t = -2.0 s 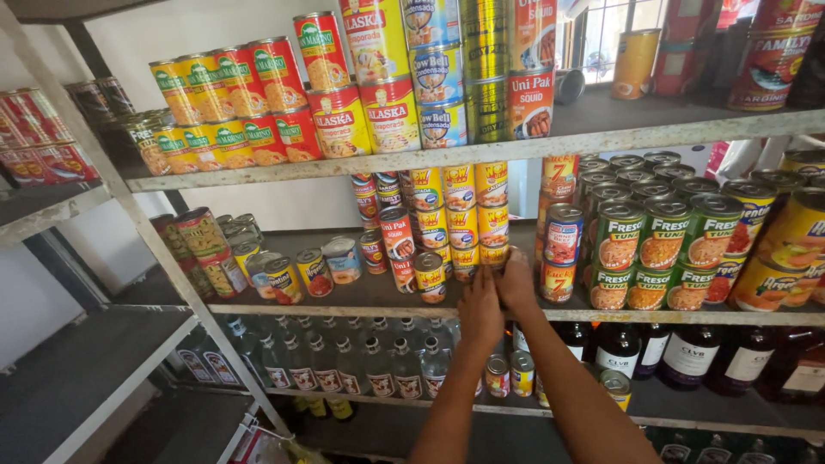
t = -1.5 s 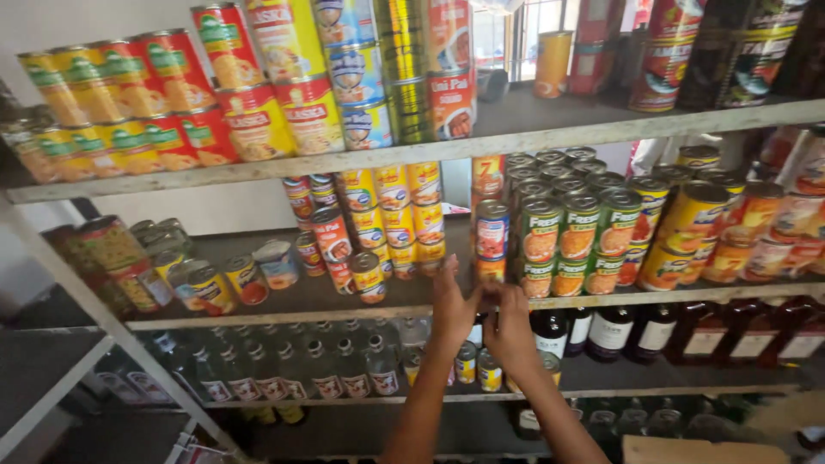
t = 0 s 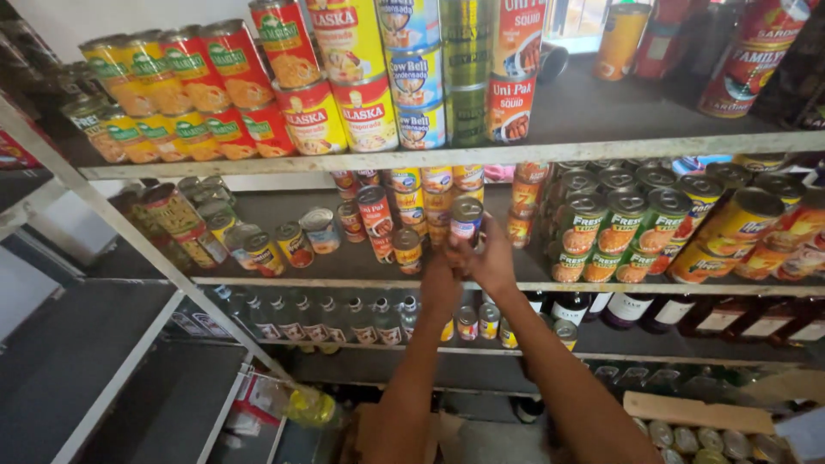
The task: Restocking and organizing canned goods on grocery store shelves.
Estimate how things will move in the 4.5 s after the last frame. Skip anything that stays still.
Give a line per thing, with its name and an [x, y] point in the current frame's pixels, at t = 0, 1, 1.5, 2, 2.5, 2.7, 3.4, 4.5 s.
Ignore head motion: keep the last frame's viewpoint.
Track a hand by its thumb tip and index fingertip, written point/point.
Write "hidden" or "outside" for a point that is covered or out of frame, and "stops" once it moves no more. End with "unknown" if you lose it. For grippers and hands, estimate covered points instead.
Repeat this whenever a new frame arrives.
blue and red labeled can: [465, 222] [459, 244] [459, 254] stops
orange Lucky 7 can: [458, 255] [430, 247] stops
stack of orange Lucky 7 cans: [523, 206] [523, 206] [522, 200] [506, 201] [497, 202] [499, 203] stops
left hand: [459, 267]/[454, 249] [471, 267]/[472, 240] [497, 278]/[494, 243] [502, 278]/[495, 244] [505, 275]/[496, 247] [507, 277]/[497, 247] [503, 277]/[492, 245] [581, 275]/[557, 257]
right hand: [454, 237]/[471, 211] [507, 257]/[520, 231] [512, 243]/[534, 216] [505, 245]/[520, 214] [499, 249]/[508, 214] [503, 249]/[513, 216] [563, 323]/[539, 296] [608, 305]/[592, 300]

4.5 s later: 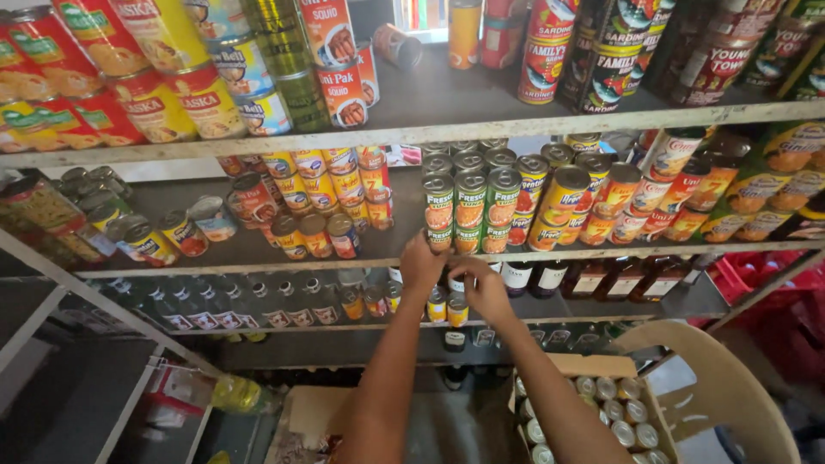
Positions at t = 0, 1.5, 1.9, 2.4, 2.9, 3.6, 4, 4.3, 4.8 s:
stack of two green Fresca tuna cans: [440, 215] [388, 214] [392, 213] [397, 214] [395, 214] [395, 217] [399, 221] [402, 216] [396, 220]
stack of two green Fresca tuna cans: [437, 169] [437, 169] [434, 193] [425, 193] [420, 194] [423, 205] [420, 210] [416, 206] [401, 198]
left hand: [452, 249]/[432, 234] [419, 261]/[399, 240] [419, 243]/[370, 211] [412, 252]/[386, 218] [410, 253]/[390, 220] [413, 257]/[395, 218] [419, 264]/[409, 228] [420, 259]/[406, 223] [411, 263]/[408, 241]
right hand: [468, 274]/[453, 270] [452, 279]/[450, 247] [431, 255]/[452, 222] [434, 263]/[443, 222] [425, 259]/[445, 215] [429, 269]/[442, 224] [417, 267]/[431, 226] [419, 261]/[423, 222] [410, 254]/[398, 237]

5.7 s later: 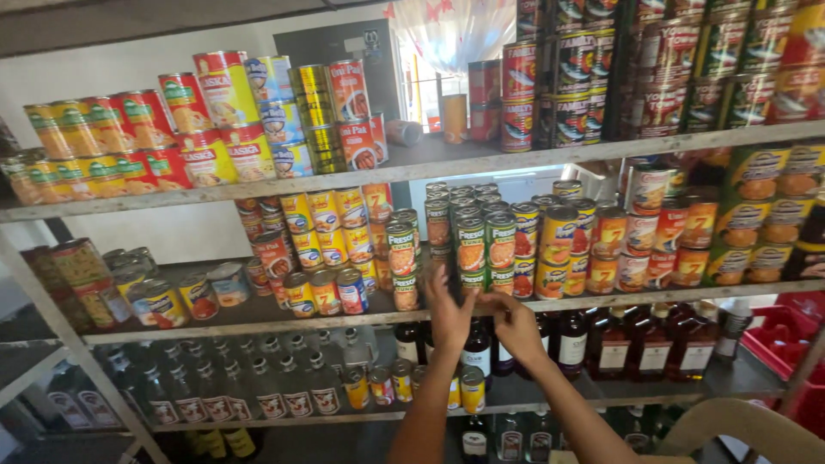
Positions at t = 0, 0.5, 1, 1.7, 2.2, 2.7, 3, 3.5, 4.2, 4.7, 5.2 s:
stack of two green Fresca tuna cans: [470, 260] [462, 260] [448, 254] [449, 250] [447, 252] [447, 252] [447, 252] [447, 252] hidden hidden hidden
stack of two green Fresca tuna cans: [501, 258] [501, 258] [501, 258] [501, 258] [501, 258] [501, 258] [500, 260] [481, 259] [450, 263] stops
left hand: [475, 287]/[440, 263] [476, 291]/[449, 278] [466, 287]/[433, 276] [460, 280]/[434, 267] [466, 302]/[437, 281] [466, 310]/[461, 289] [503, 291]/[483, 275] [490, 297]/[467, 278] [450, 307]/[441, 282] [452, 310]/[450, 282] [464, 304]/[458, 282]
right hand: [500, 312]/[487, 296] [495, 324]/[481, 299] [472, 329]/[464, 298] [464, 335]/[460, 309] [451, 337]/[451, 304] [486, 318]/[474, 292] [516, 317]/[515, 284] [500, 322]/[496, 291] [468, 330]/[469, 288] [464, 332]/[469, 287] [469, 330]/[461, 295]

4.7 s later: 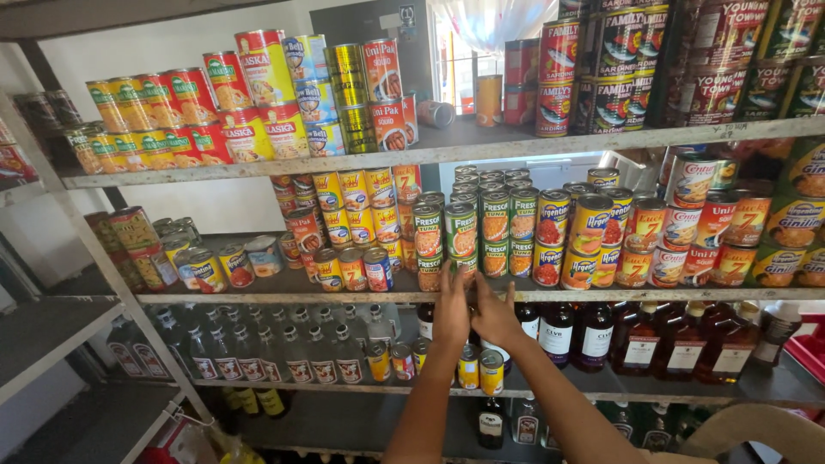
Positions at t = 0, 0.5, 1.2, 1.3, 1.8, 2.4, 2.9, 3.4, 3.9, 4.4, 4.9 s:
yellow Argentina can with orange picture: [590, 224] [590, 224] [590, 224] [590, 224] [590, 224] [590, 224] [590, 224] [604, 217] [578, 205] [514, 263] [508, 257]
left hand: [462, 292]/[462, 265] [474, 287]/[470, 265] [531, 272]/[514, 260] [534, 270]/[517, 258] [511, 290]/[516, 278] [522, 293]/[516, 280] [522, 296]/[522, 280] [644, 215]/[611, 182] [607, 195]/[585, 168] [537, 251]/[520, 229] [528, 253]/[509, 225]
right hand: [474, 314]/[482, 270] [478, 313]/[473, 278] [528, 305]/[518, 287] [529, 310]/[518, 286] [533, 317]/[514, 305] [529, 306]/[519, 303] [554, 309]/[532, 299] [633, 253]/[636, 236] [623, 247]/[615, 239] [550, 278]/[544, 260] [512, 283]/[525, 253]

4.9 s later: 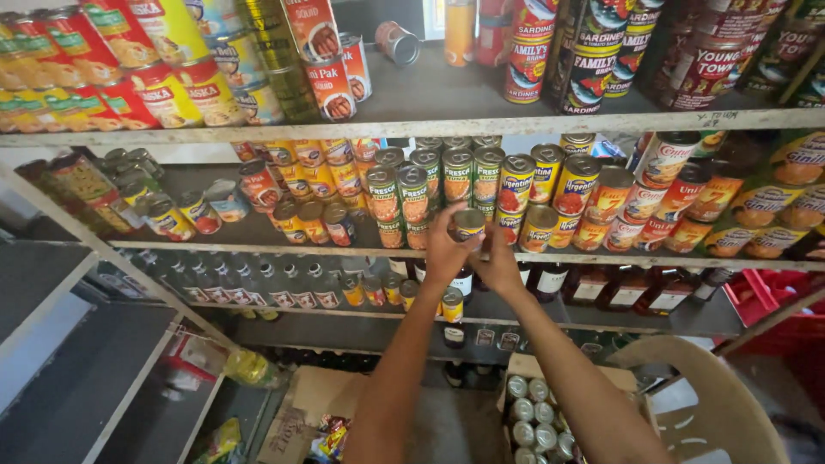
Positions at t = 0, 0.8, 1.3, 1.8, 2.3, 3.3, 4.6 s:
yellow Argentina can with orange picture: [467, 229] [466, 225] [465, 226] [465, 233] [467, 235] [460, 231] [551, 455]
yellow Argentina can with orange picture: [538, 228] [540, 234] [542, 240] [489, 205] [470, 192] [508, 214] [582, 457]
left hand: [483, 236]/[466, 203] [485, 235]/[469, 210] [484, 240]/[470, 213] [479, 248]/[449, 210] [479, 247]/[447, 215] [475, 248]/[454, 223] outside/[550, 437]
right hand: [469, 255]/[486, 222] [550, 247]/[567, 224] [541, 253]/[561, 249] [488, 211]/[504, 194] [464, 195]/[479, 171] [499, 225]/[535, 187] outside/[590, 432]

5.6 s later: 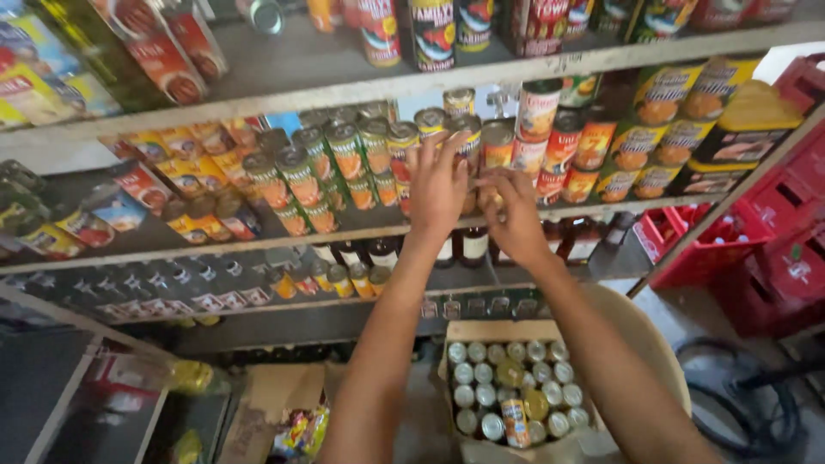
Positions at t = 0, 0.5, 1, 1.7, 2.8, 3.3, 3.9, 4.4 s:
yellow Argentina can with red picture: [465, 139] [463, 150] [429, 183] [374, 210] [377, 203] stops
yellow Argentina can with blue logo: [460, 202] [460, 202] [460, 202] [463, 194] [493, 334] [505, 385] [508, 391] [525, 399]
left hand: [462, 164]/[464, 131] [463, 138]/[461, 135] [421, 164]/[420, 161] [367, 202]/[367, 197] [504, 337]/[501, 327] [502, 395]/[496, 372] [506, 420]/[510, 397] [513, 282]/[505, 255]
right hand: [491, 201]/[481, 180] [511, 192]/[502, 178] [468, 185]/[467, 164] [461, 202]/[473, 174] [511, 330]/[504, 324] [508, 394]/[518, 371] [526, 403]/[521, 394] [530, 279]/[519, 254]

